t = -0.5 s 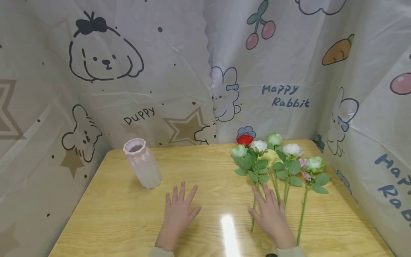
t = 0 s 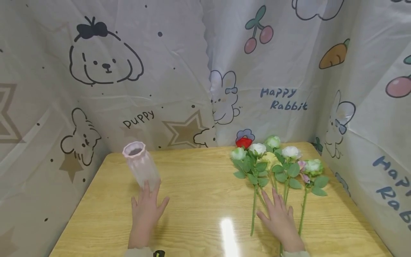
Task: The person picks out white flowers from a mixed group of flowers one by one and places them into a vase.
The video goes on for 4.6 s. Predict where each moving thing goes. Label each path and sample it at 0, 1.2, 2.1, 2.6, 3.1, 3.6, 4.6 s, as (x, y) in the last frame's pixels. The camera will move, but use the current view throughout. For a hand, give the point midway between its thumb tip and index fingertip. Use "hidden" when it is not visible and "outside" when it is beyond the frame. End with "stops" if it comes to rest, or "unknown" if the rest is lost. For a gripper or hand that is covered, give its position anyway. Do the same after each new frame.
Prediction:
pale pink ribbed vase: (143, 167) (143, 169) (143, 170) (144, 169) (143, 169) (149, 173) (174, 178)
left hand: (162, 185) (135, 162) (135, 162) (135, 163) (136, 164) (142, 166) (167, 169)

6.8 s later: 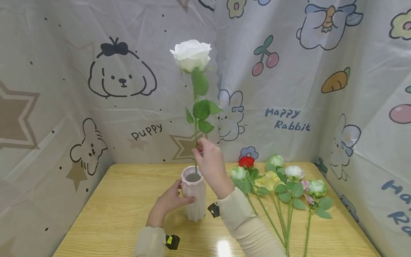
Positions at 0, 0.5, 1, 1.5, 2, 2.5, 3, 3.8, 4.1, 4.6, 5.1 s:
white rose with leafy stem: (196, 111) (195, 134) (195, 145) (194, 154) stops
right hand: (191, 148) (192, 167) (192, 174) (194, 171) (211, 171) (225, 175) (243, 179) (263, 191) (272, 198) (281, 211) (281, 215)

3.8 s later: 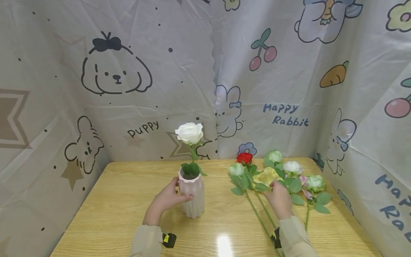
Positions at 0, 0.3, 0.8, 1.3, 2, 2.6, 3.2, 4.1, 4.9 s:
white rose with leafy stem: (290, 188) (290, 188) (291, 191) (290, 192) (286, 176) (275, 155) (262, 135) (238, 117) (213, 97)
right hand: (261, 188) (270, 195) (279, 208) (279, 212) (278, 192) (269, 170) (256, 156) (233, 140) (209, 130)

